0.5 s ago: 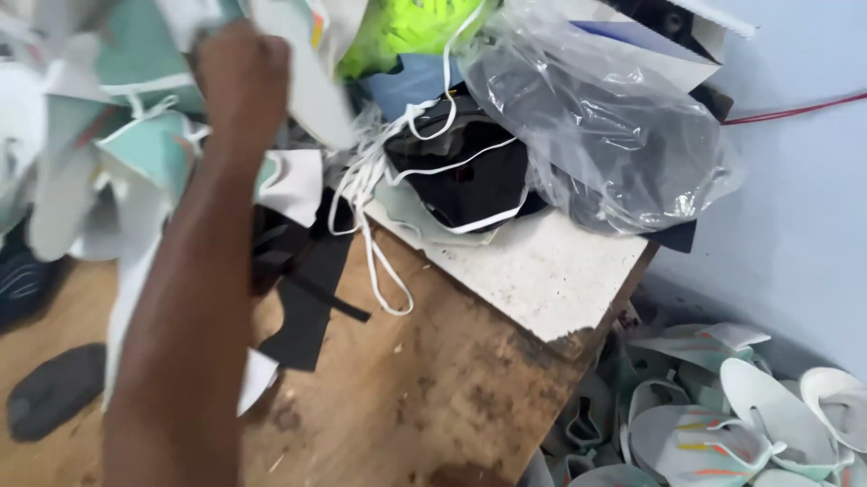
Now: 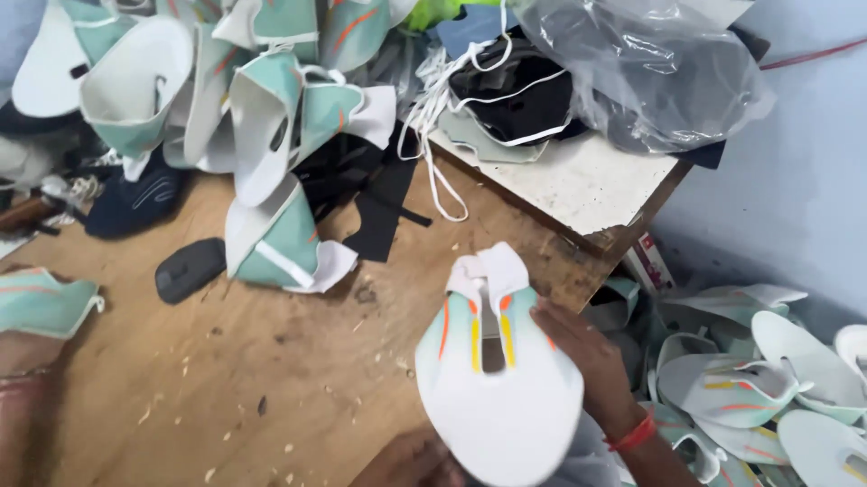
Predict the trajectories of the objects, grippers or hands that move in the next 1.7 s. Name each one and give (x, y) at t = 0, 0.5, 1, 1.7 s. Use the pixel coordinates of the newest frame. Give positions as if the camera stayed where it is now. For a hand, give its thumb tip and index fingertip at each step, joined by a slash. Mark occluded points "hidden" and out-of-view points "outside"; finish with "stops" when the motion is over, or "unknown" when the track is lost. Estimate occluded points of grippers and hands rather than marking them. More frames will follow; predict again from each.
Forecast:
white and mint shoe upper with orange and yellow stripes: (496, 368) (558, 461) outside outside
left hand: (427, 421)/(442, 418) (459, 316)/(475, 336) (297, 368)/(322, 366) (487, 396)/(491, 334)
right hand: (556, 342)/(554, 304) (622, 453)/(600, 415) (633, 478)/(606, 436) outside/(626, 447)

